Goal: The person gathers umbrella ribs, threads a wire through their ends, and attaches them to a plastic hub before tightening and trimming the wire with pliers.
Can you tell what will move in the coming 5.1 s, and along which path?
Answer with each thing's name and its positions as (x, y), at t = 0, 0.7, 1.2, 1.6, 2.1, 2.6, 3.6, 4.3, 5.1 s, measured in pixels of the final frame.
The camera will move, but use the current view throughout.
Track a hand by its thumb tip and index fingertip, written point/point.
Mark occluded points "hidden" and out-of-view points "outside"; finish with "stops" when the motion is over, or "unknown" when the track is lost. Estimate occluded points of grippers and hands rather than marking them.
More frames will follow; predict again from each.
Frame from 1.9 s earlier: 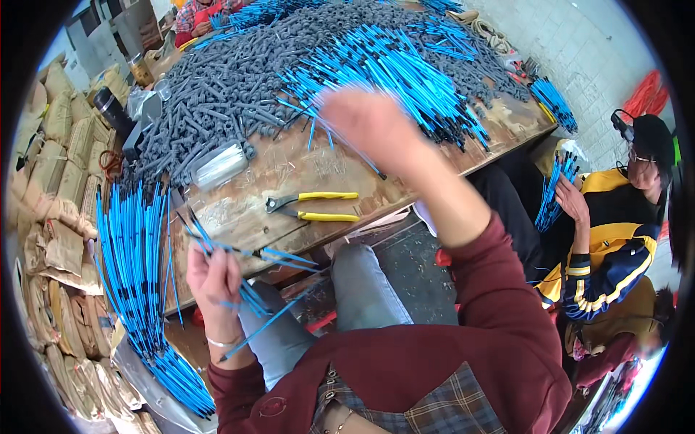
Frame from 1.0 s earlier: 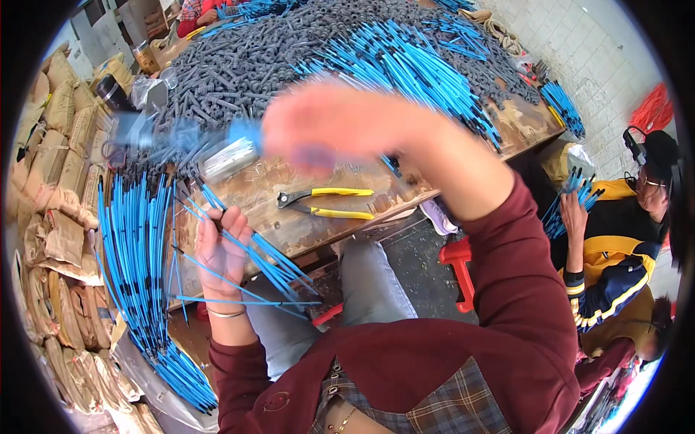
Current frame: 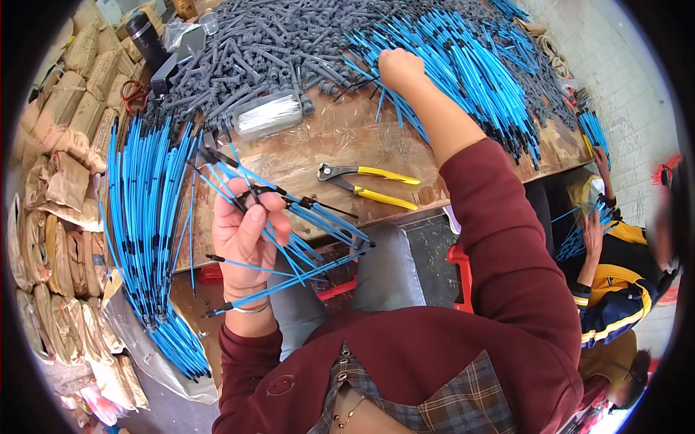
bundle of blue umbrella ribs: (271, 217) (261, 220) (253, 205) (251, 204) (280, 249) (263, 229) (261, 227) (282, 216) (279, 267)
blue umbrella rib: (375, 78) (341, 44) (289, 169) (275, 192) hidden hidden hidden hidden hidden
blue umbrella rib: hidden hidden hidden hidden hidden (360, 64) outside (317, 189) hidden
left hand: (255, 208)/(245, 178) (225, 181)/(236, 168) (209, 151)/(228, 139) (224, 181)/(234, 150) (277, 239)/(281, 231) (251, 232)/(263, 214) (237, 208)/(243, 197) (240, 191)/(252, 166) (279, 257)/(282, 244)
right hand: (388, 68)/(388, 67) (352, 14)/(343, 12) (305, 165)/(297, 157) (305, 195)/(295, 190) (373, 72)/(384, 70) (374, 73)/(375, 67) (387, 4)/outside (329, 209)/(343, 204) (463, 48)/(472, 47)

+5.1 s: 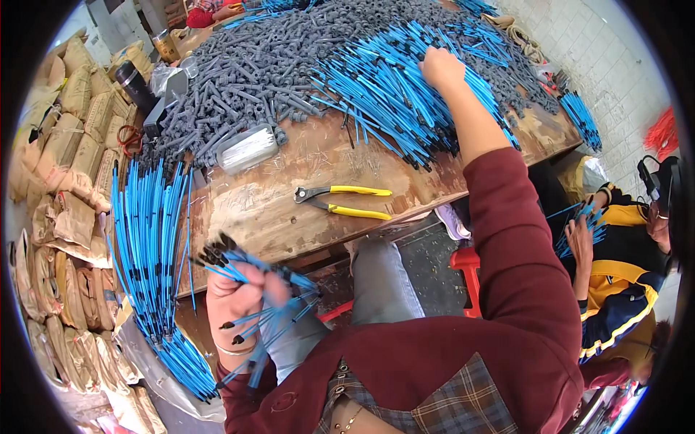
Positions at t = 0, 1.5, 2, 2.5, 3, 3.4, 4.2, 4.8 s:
bundle of blue umbrella ribs: (255, 282) (245, 246) (244, 249) (263, 314) (279, 266) (312, 329) (278, 280) (275, 272)
blue umbrella rib: hidden hidden (327, 180) (313, 296) hidden hidden hidden hidden
left hand: (254, 274)/(256, 263) (247, 236)/(246, 223) (228, 222)/(235, 211) (268, 309)/(267, 294) (290, 263)/(285, 250) (301, 294)/(303, 282) (280, 263)/(282, 251) (279, 260)/(282, 251)
right hand: (419, 56)/(428, 53) (402, 66)/(407, 58) (301, 157)/(272, 150) (314, 303)/(304, 297) (335, 226)/(326, 213) (266, 303)/(242, 289) (264, 235)/(251, 220) (226, 192)/(224, 180)

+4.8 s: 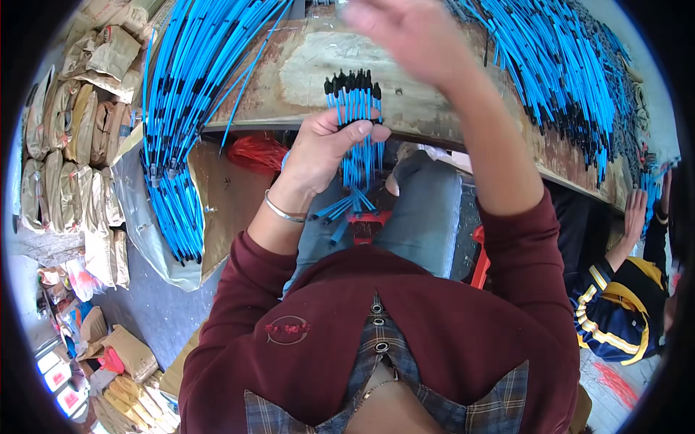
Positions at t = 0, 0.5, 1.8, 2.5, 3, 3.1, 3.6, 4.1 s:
thin metal wire: hidden hidden (398, 104) (390, 92) (390, 87) (386, 86) (382, 82) (377, 82)
right hand: (362, 13)/(361, 3) outside (414, 108)/(413, 92) (425, 108)/(410, 89) (428, 103)/(411, 85) (425, 102)/(408, 84) (412, 93)/(399, 80) (404, 93)/(392, 78)

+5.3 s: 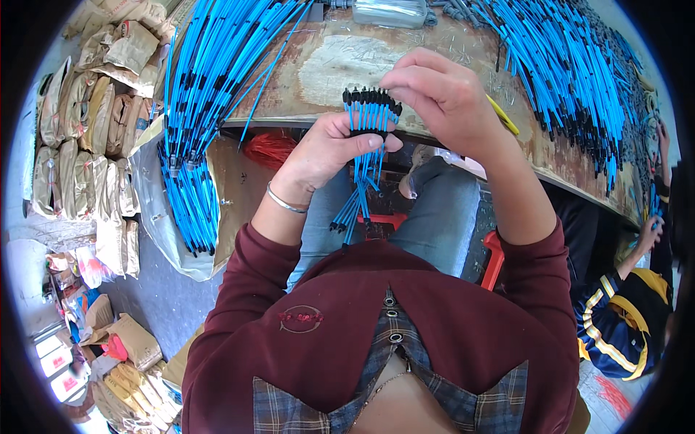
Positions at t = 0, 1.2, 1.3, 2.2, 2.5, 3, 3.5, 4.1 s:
thin metal wire: (375, 89) (372, 127) (374, 135) (370, 124) stops
thin metal wire: hidden hidden hidden (422, 98) (423, 98) (422, 95) (408, 94) (403, 95)
right hand: (400, 93)/(388, 83) outside outside (449, 112)/(447, 99) (448, 114)/(446, 100) (449, 111)/(443, 95) (439, 106)/(424, 91) (432, 109)/(417, 94)

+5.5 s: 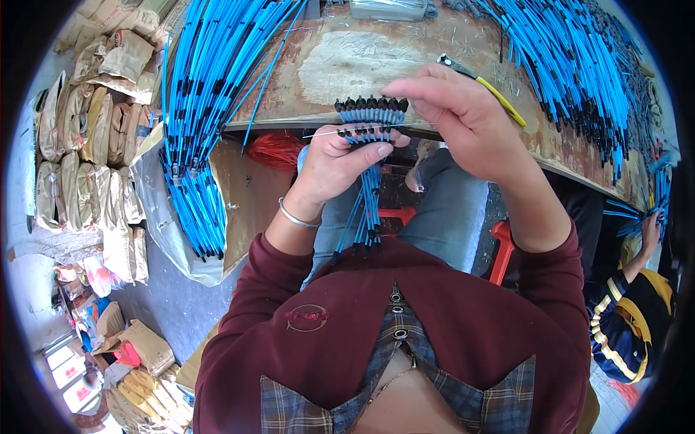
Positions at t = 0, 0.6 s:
thin metal wire: (378, 99) (363, 108)
right hand: (422, 108)/(392, 91) (396, 119)/(379, 97)

